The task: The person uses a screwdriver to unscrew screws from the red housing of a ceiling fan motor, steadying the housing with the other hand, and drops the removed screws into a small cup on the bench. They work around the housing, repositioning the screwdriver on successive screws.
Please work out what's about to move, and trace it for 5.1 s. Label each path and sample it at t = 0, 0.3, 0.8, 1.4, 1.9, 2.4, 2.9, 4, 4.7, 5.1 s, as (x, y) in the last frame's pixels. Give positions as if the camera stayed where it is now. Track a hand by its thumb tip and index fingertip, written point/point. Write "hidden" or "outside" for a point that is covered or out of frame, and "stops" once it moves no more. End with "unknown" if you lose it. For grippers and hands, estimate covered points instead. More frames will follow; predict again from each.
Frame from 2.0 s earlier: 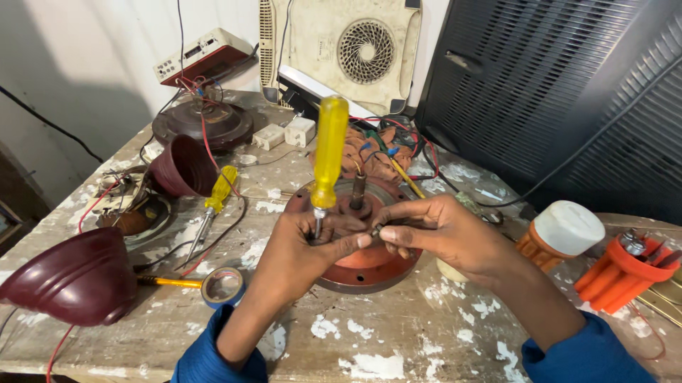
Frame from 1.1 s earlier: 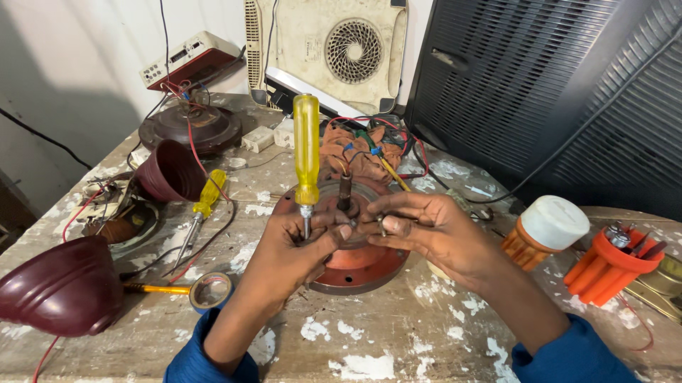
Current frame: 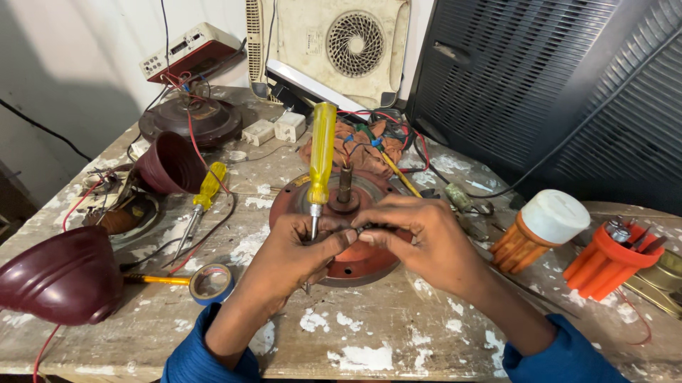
large yellow-handled screwdriver: (318, 194) (303, 188) (293, 194) (292, 195) (291, 193) (285, 185) stops
small dark screw: (360, 228) (358, 252) (350, 267) stops
small dark screw: hidden hidden hidden hidden (379, 223) (393, 180) (389, 188) stops
left hand: (351, 237)/(351, 249) (333, 225)/(338, 235) (321, 218)/(317, 242) (318, 219)/(318, 235) (318, 217)/(314, 237) (315, 209)/(313, 235) stops
right hand: (368, 237)/(359, 221) (374, 254)/(357, 239) (376, 270)/(352, 261) (371, 271)/(346, 255) (391, 223)/(382, 211) (402, 182)/(402, 173) (392, 183)/(391, 177) (419, 204)/(417, 195) (440, 258)/(431, 245) (433, 258)/(425, 250)

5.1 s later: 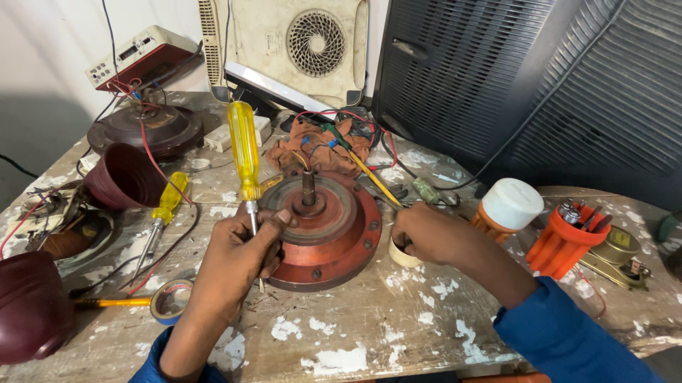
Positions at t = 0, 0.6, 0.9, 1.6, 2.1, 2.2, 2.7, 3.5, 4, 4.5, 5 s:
large yellow-handled screwdriver: (250, 191) (227, 189) (234, 192) (235, 193) (235, 195) (235, 195) (235, 195) (233, 195) (234, 195) (249, 197) (256, 198)
left hand: (283, 215)/(286, 238) (264, 211)/(265, 241) (266, 214)/(266, 244) (268, 213)/(266, 243) (267, 216)/(269, 242) (266, 216)/(267, 244) (268, 217)/(268, 244) (265, 218)/(265, 246) (266, 217)/(265, 244) (272, 218)/(271, 246) (277, 218)/(266, 255)
right hand: (408, 251)/(400, 245) (411, 251)/(403, 244) (409, 250)/(400, 244) (406, 234)/(391, 221) (411, 257)/(397, 240) (402, 262)/(390, 237) (415, 277)/(408, 247) (416, 269)/(411, 243) (404, 250)/(397, 236) (398, 246)/(392, 232) (393, 242)/(390, 226)

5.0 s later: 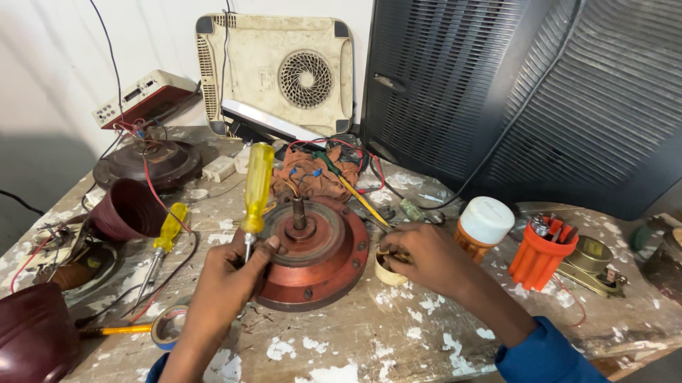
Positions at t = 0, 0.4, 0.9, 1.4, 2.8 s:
large yellow-handled screwdriver: (253, 224) (323, 257) (379, 277) (334, 266) (312, 252)
left hand: (273, 242)/(263, 280) (330, 280)/(318, 299) (379, 303)/(371, 306) (335, 290)/(329, 296) (313, 272)/(307, 292)
right hand: (386, 261)/(383, 246) (404, 266)/(395, 251) (389, 266)/(389, 258) (392, 276)/(387, 268) (392, 271)/(381, 262)

